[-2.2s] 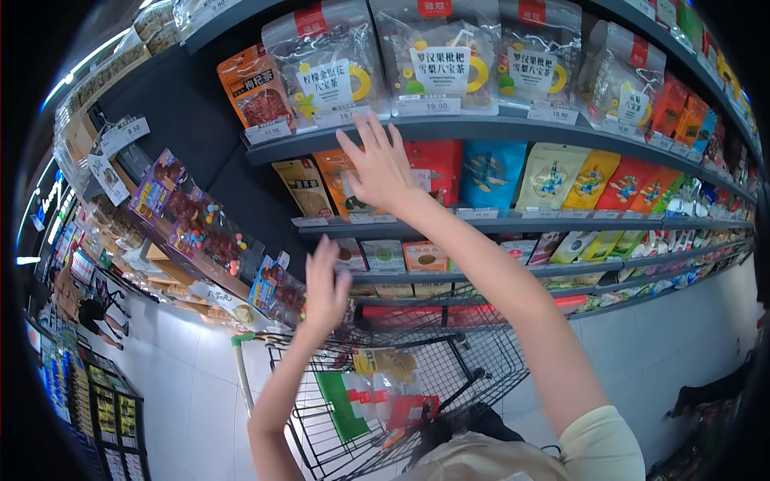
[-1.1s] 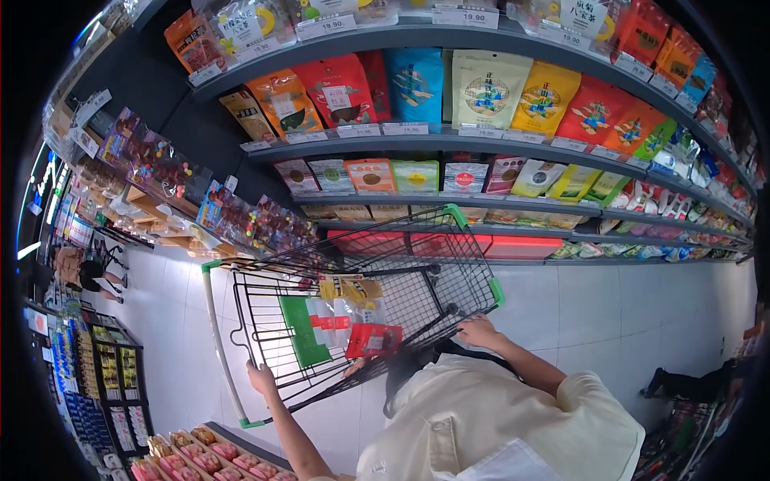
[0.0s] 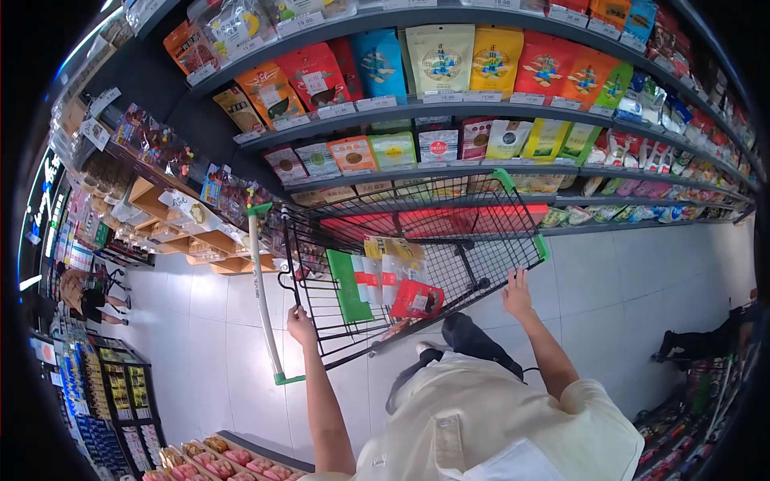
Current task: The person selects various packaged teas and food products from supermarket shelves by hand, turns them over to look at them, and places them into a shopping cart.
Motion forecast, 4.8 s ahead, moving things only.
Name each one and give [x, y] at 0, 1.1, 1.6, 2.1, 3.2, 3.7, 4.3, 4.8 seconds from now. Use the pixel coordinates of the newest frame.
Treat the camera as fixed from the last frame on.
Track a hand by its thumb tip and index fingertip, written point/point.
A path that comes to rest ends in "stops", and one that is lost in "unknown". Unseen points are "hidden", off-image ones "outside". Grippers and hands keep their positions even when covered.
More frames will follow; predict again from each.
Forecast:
wire shopping cart with green trim: [407, 267] [442, 245] stops
pale green tea pouch: [440, 60] [440, 60] [440, 63] [428, 114] [413, 165] [405, 184] [420, 189] [473, 272]
left hand: [300, 307]/[300, 306] [331, 288]/[329, 287] [340, 286]/[337, 283] [393, 203]/[376, 189] [459, 204]/[426, 183] [414, 206]/[412, 198] [418, 209]/[421, 203] [451, 265]/[452, 264]
right hand: [503, 290]/[512, 270] [499, 133]/[496, 123] [461, 48]/[459, 50] [459, 75]/[452, 77] [450, 203]/[445, 182] [461, 191]/[458, 171] [466, 204]/[456, 197] [497, 255]/[494, 252]

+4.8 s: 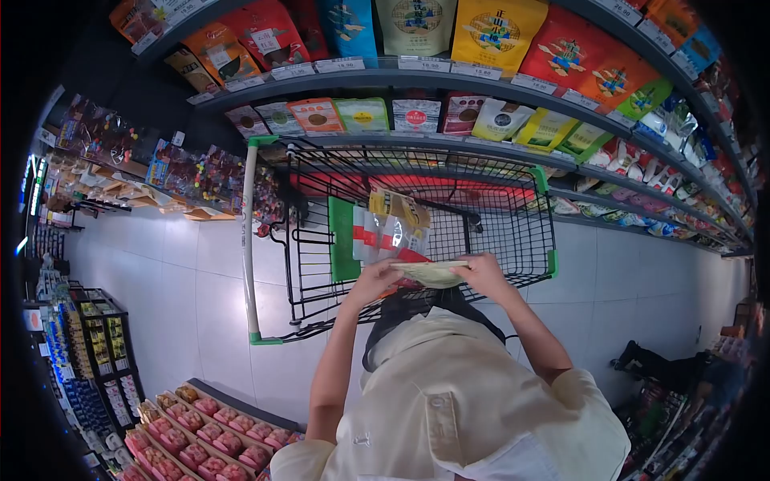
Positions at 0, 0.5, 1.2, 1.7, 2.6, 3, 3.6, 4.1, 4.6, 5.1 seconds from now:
pale green tea pouch: [431, 272] [446, 245] [440, 219] stops
left hand: [401, 272]/[404, 268] [428, 244]/[425, 233] [407, 275]/[407, 268] [372, 275]/[373, 269] [361, 289]/[362, 282] stops
right hand: [455, 269]/[453, 263] [465, 239]/[465, 238] [455, 189]/[452, 191] [437, 28]/[442, 22] [455, 19]/[468, 15] outside outside outside outside [521, 14]/[533, 13]

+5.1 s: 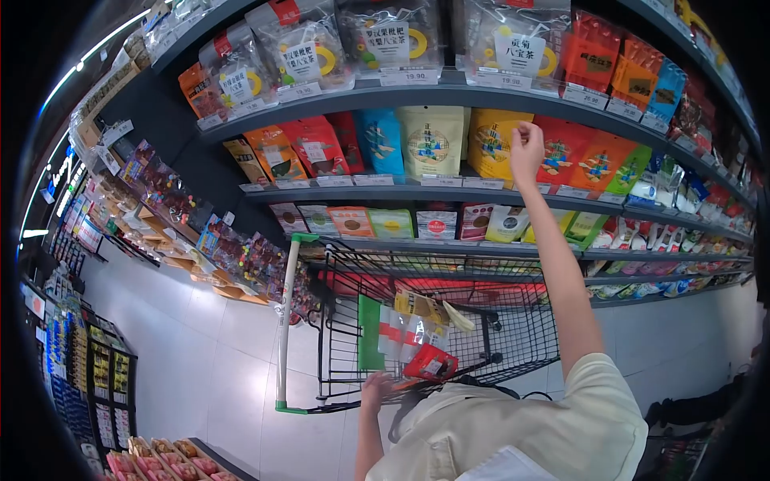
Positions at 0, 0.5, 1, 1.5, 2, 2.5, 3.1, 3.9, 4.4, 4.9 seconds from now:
yellow tea pouch: [497, 144] [500, 144] [526, 151] [443, 256] [411, 288] [429, 292] [434, 285] [447, 311] [487, 349] [461, 348]
left hand: [381, 376]/[383, 371] [383, 374]/[385, 370] [386, 373]/[388, 367] [395, 315]/[396, 300] [387, 327]/[389, 317] [400, 346]/[384, 317] [431, 318]/[433, 308] [440, 337]/[444, 330] [459, 350]/[462, 355] [461, 349]/[463, 348]
right hand: [512, 130]/[521, 126] [518, 143]/[524, 149] [549, 165]/[552, 170] [483, 246]/[488, 249] [431, 329]/[429, 316] [432, 340]/[436, 326] [487, 328]/[495, 306] [502, 332]/[498, 328] [511, 352]/[502, 344] [472, 367]/[471, 360]

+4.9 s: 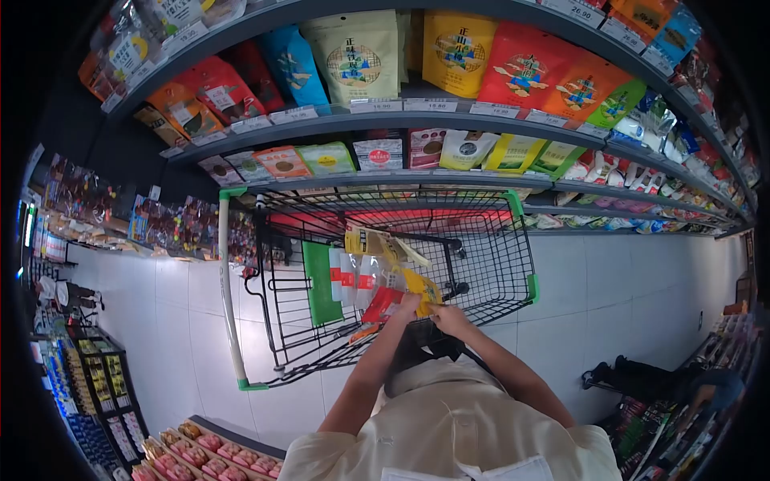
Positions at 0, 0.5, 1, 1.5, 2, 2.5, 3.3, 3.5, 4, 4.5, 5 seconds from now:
yellow tea pouch: [421, 290] [405, 284] stops
yellow tea pouch: [457, 53] [457, 53] [452, 54] [451, 55] [438, 63] [434, 58] [443, 58] stops
red tea pouch: [522, 70] [522, 70] [522, 70] [522, 70] [522, 70] [522, 70] [522, 70] [522, 70] [522, 70] [522, 70] [540, 66]
left hand: [420, 293]/[423, 290] [396, 288]/[397, 286] [380, 302]/[383, 296] [367, 325]/[368, 316] [372, 324]/[373, 315] [371, 329]/[372, 319] [370, 329]/[369, 320] [372, 327]/[370, 318] [376, 316]/[375, 308] [381, 325]/[378, 315] [379, 326]/[378, 317]
right hand: [433, 317]/[431, 308] [460, 256]/[457, 246] [479, 37]/[473, 19] [475, 21]/[473, 3] [475, 36]/[467, 27] [482, 19]/[490, 10] outside [479, 4]/outside [488, 10]/[489, 9] [489, 12]/[488, 3] [491, 54]/[496, 40]

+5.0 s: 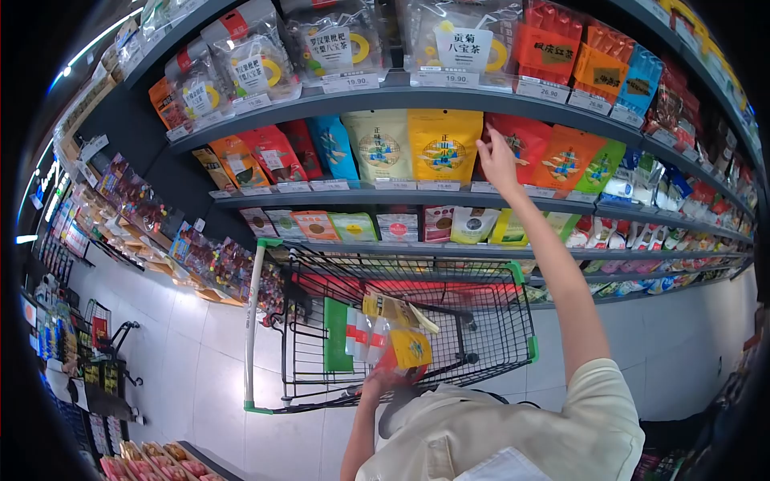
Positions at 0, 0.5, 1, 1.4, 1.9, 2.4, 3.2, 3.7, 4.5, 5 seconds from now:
orange tea pouch: [567, 160] [567, 160] [567, 160] [567, 160] [567, 160] [567, 160] [567, 160] [567, 160] [577, 175] [510, 268]
left hand: [385, 374]/[385, 367] [380, 377]/[380, 370] [376, 378]/[376, 372] [375, 377]/[377, 372] [372, 391]/[369, 389] [374, 404]/[370, 399] [403, 407]/[397, 403] [426, 405]/[416, 402] [414, 388]/[409, 389] [494, 307]/[491, 292]
right hand: [482, 141]/[486, 129] [481, 157]/[480, 158] [532, 160]/[531, 160] [532, 153]/[526, 154] [526, 212]/[526, 208] [482, 369]/[490, 369] [508, 369]/[512, 368] [574, 255]/[573, 251] [601, 168]/[599, 165] [549, 254]/[544, 254]

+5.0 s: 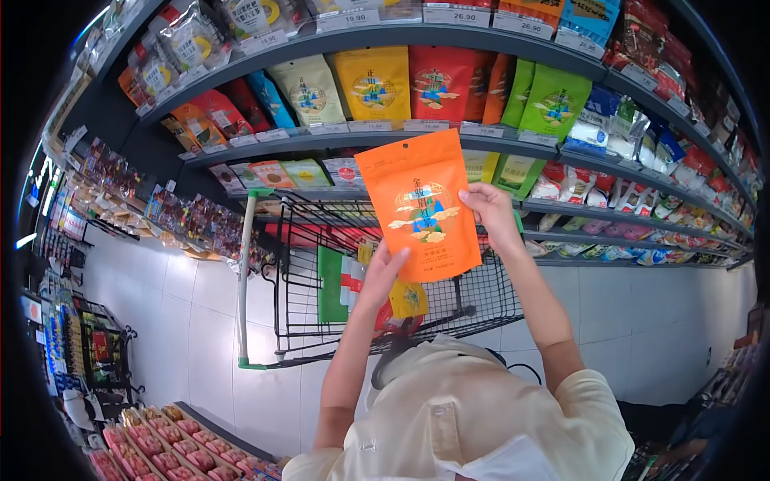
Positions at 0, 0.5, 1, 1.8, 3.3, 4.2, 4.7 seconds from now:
orange tea pouch: [421, 207] [406, 213] [396, 214] [375, 224] [415, 304] [438, 297] [438, 297]
left hand: [401, 248]/[403, 232] [385, 245]/[387, 233] [410, 255]/[400, 229] [369, 244]/[375, 234] [408, 310]/[407, 306] [495, 88]/[479, 72] [460, 85]/[459, 79]
right hand: [464, 192]/[459, 192] [435, 252]/[430, 235] [416, 256]/[420, 229] [437, 249]/[430, 244] [439, 325]/[441, 319] [586, 118]/[590, 112] [579, 102]/[571, 98]

